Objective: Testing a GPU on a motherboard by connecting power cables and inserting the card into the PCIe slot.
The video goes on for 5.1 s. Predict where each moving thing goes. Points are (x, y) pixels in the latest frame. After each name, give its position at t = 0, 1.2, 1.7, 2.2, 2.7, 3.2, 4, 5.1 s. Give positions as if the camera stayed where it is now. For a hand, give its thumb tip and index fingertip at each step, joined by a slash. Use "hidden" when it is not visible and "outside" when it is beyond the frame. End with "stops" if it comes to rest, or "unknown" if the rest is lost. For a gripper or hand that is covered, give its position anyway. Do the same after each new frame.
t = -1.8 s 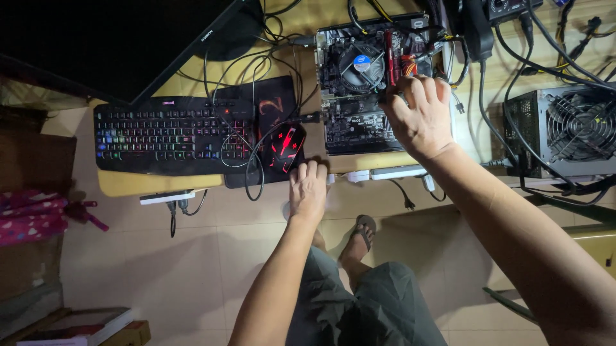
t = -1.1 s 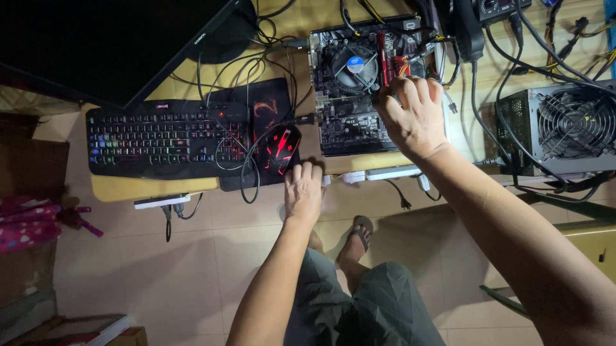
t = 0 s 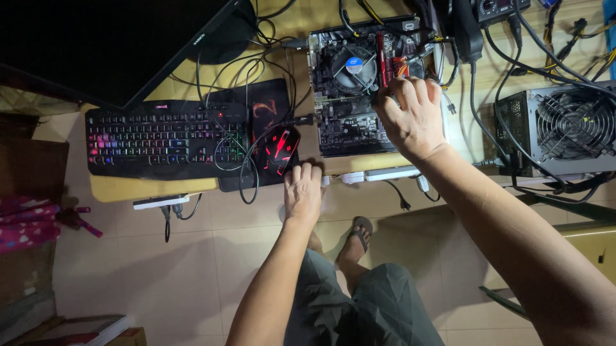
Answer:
left hand: (323, 192)/(318, 177) (324, 192)/(318, 178) (329, 200)/(320, 176) (282, 306)/(283, 301) (282, 273)/(281, 263) (279, 230)/(280, 233) (305, 219)/(306, 215) (407, 134)/(409, 91)
right hand: (378, 97)/(382, 95) (378, 97)/(383, 96) (382, 104)/(385, 97) (414, 266)/(416, 274) (461, 316)/(463, 328) (418, 239)/(420, 238) (470, 244)/(470, 240) (446, 83)/(444, 88)

